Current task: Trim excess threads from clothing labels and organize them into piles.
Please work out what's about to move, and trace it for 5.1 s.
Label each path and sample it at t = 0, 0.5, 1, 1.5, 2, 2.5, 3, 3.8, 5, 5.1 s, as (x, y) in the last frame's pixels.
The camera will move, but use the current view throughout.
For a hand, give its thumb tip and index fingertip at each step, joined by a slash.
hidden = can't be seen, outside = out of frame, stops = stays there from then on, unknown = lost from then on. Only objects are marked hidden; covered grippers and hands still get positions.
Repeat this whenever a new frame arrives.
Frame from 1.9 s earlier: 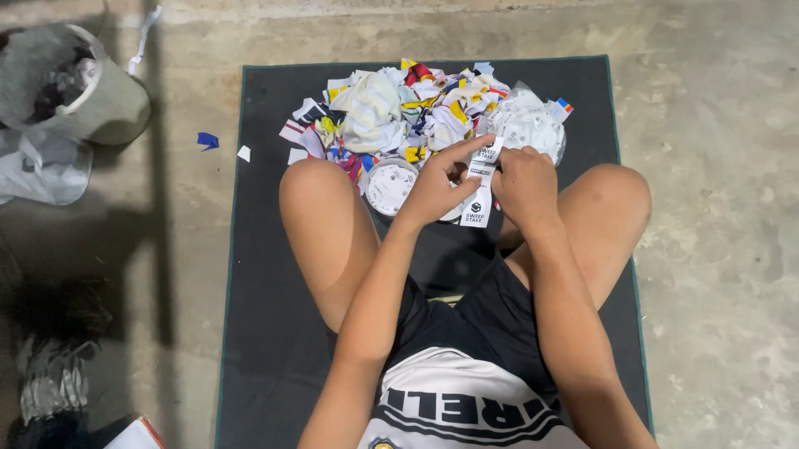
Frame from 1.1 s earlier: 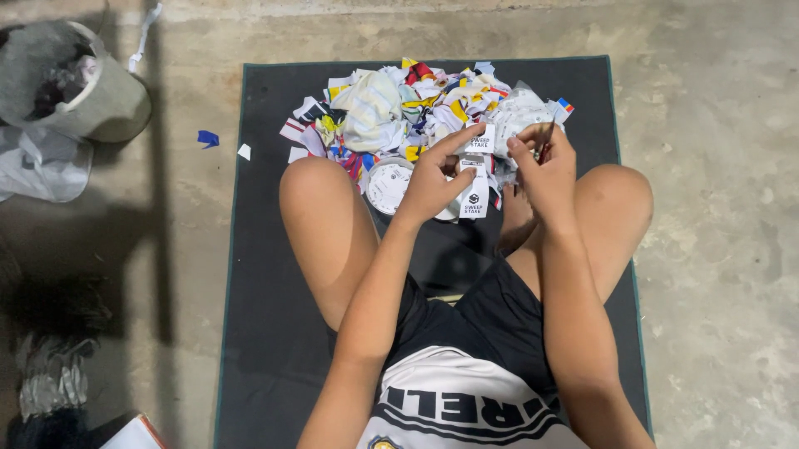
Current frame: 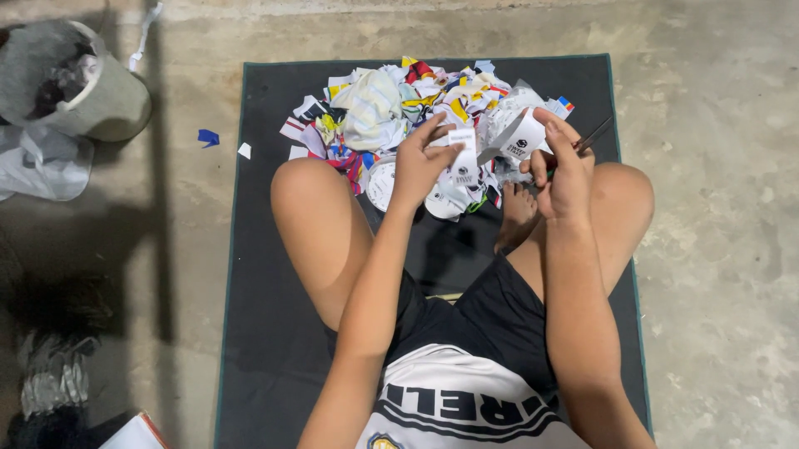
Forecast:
black thread snips: (589, 138) (585, 136) (578, 136) (560, 139) (536, 150) (550, 145) (559, 146) (561, 144) (507, 144) (508, 145)
white printed label ribbon: (519, 137) (520, 135) (508, 137) (501, 140) (474, 158) (478, 166) (485, 164) (481, 180) (466, 176) (461, 176)
white printed clothing label: (463, 157) (409, 143) (392, 186) hidden hidden hidden hidden hidden hidden hidden
left hand: (459, 149)/(444, 116) (400, 134)/(395, 129) (377, 180)/(375, 181) (418, 153)/(408, 147) (481, 143)/(473, 96) (473, 181)/(468, 120) (479, 184)/(473, 125) (489, 185)/(500, 120) (469, 170)/(481, 120) (462, 170)/(476, 123)
right hand: (548, 125)/(538, 109) (544, 123)/(535, 107) (534, 128)/(528, 115) (522, 130)/(515, 116) (498, 151)/(487, 128) (516, 150)/(497, 130) (523, 145)/(503, 126) (524, 140)/(507, 122) (495, 150)/(498, 151) (496, 150)/(501, 152)

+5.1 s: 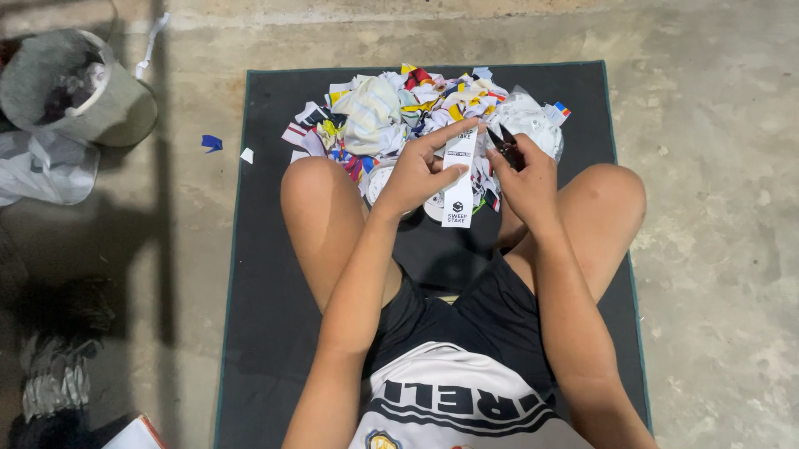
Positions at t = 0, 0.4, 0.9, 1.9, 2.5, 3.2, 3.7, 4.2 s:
black thread snips: (506, 146) (494, 156) (489, 158) stops
left hand: (460, 169)/(474, 124) (466, 174)/(482, 123) (469, 180)/(488, 129) (469, 179)/(486, 127) (469, 180)/(486, 127) (470, 181)/(486, 128) stops

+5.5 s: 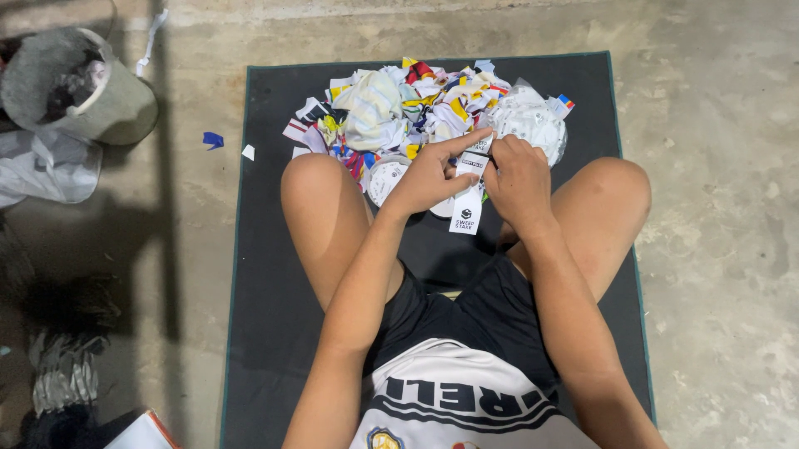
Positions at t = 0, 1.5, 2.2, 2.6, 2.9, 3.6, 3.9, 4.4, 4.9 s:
black thread snips: (487, 156) (527, 149) (559, 135) (561, 134) (562, 132) (555, 118) (553, 116) (550, 117) (551, 125)
white printed label ribbon: (471, 175) (475, 145) (489, 133) (488, 128) (486, 123) (482, 112) (475, 110) (477, 115) (475, 123)
white printed clothing label: hidden (467, 200) (435, 140) (399, 168) (394, 178) (394, 172) (396, 173) hidden hidden
left hand: (472, 179)/(489, 127) (471, 172)/(484, 120) (432, 126)/(410, 106) (390, 150)/(386, 148) (386, 167)/(386, 160) (387, 180)/(397, 171) (390, 168)/(379, 154) (413, 180)/(409, 174) (448, 182)/(440, 162)
right hand: (490, 160)/(495, 164) (491, 150)/(488, 136) (524, 134)/(514, 119) (526, 131)/(518, 117) (525, 130)/(518, 117) (518, 119)/(510, 106) (515, 118)/(506, 106) (512, 119)/(503, 106) (513, 129)/(502, 115)

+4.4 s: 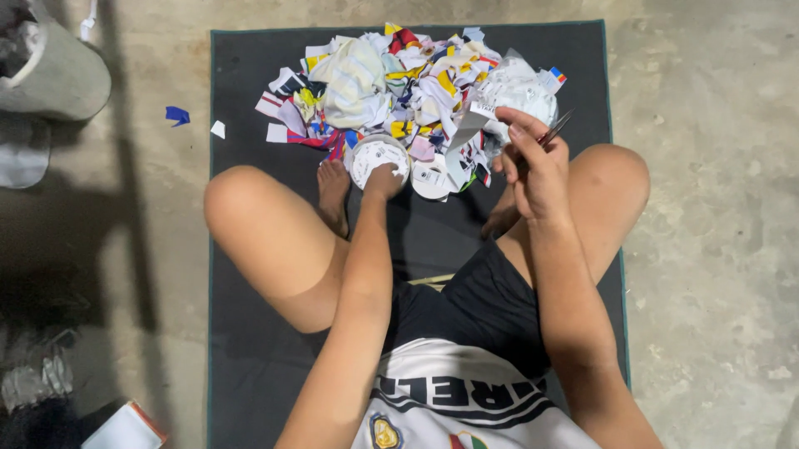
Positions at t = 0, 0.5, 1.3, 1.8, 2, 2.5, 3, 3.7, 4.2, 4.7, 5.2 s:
black thread snips: (554, 130) (555, 138) (524, 158) (517, 168) (510, 170) (510, 155) (506, 147) (510, 151) (502, 153) stops
white printed label ribbon: (474, 123) (470, 123) (459, 118) (449, 118) (443, 120) (463, 139) (468, 142) (464, 154) (475, 161) stops
left hand: (401, 173)/(396, 165) (438, 180)/(430, 158) (447, 97)/(440, 41) (449, 117)/(435, 55) (450, 119)/(434, 51) (466, 147)/(471, 92) (462, 151)/(475, 100) (466, 159)/(478, 102) (476, 171)/(486, 118) stops
right hand: (514, 131)/(504, 113) (515, 142)/(502, 123) (486, 159)/(470, 149) (481, 169)/(464, 163) (474, 174)/(460, 169) (489, 151)/(511, 174) (491, 149)/(497, 145) (492, 147)/(508, 149) (494, 146)/(503, 150) (500, 154)/(501, 153) (503, 157)/(500, 153)

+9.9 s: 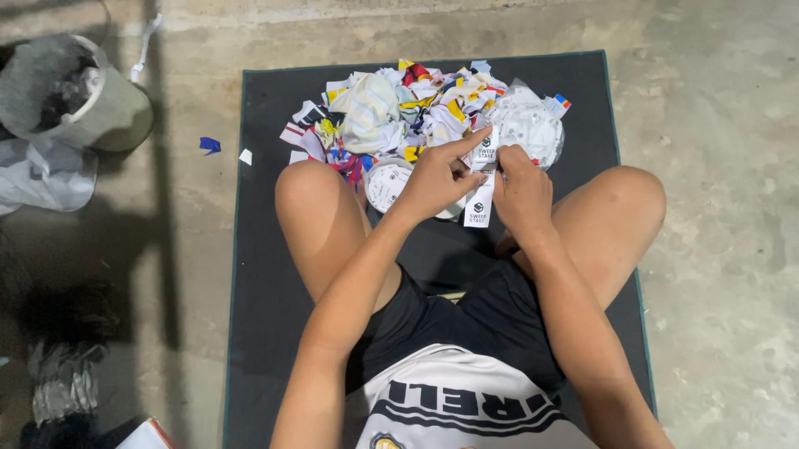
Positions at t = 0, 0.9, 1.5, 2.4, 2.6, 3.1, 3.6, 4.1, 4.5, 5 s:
black thread snips: (496, 167) (495, 163) (536, 152) (551, 143) (548, 140) (531, 128) (555, 140) (539, 179) (499, 199) (520, 154)
white printed label ribbon: (484, 150) (487, 147) (488, 143) (503, 138) (507, 134) (494, 127) (505, 148) (493, 148) (467, 168) (453, 172)
white printed clothing label: (479, 201) (482, 198) (477, 189) (396, 181) (399, 177) (403, 165) hidden hidden hidden hidden
left hand: (478, 179)/(487, 132) (484, 177)/(495, 127) (481, 170)/(489, 121) (393, 175)/(389, 172) (394, 170)/(391, 167) (389, 159)/(385, 148) (451, 171)/(434, 168) (482, 119)/(476, 92) (470, 162)/(461, 106) (460, 167)/(450, 107)
right hand: (496, 167)/(499, 165) (497, 164)/(504, 167) (507, 151)/(505, 144) (525, 130)/(528, 135) (519, 129)/(522, 134) (500, 122)/(498, 120) (516, 130)/(518, 131) (498, 175)/(501, 177) (466, 208)/(468, 206) (509, 159)/(513, 151)

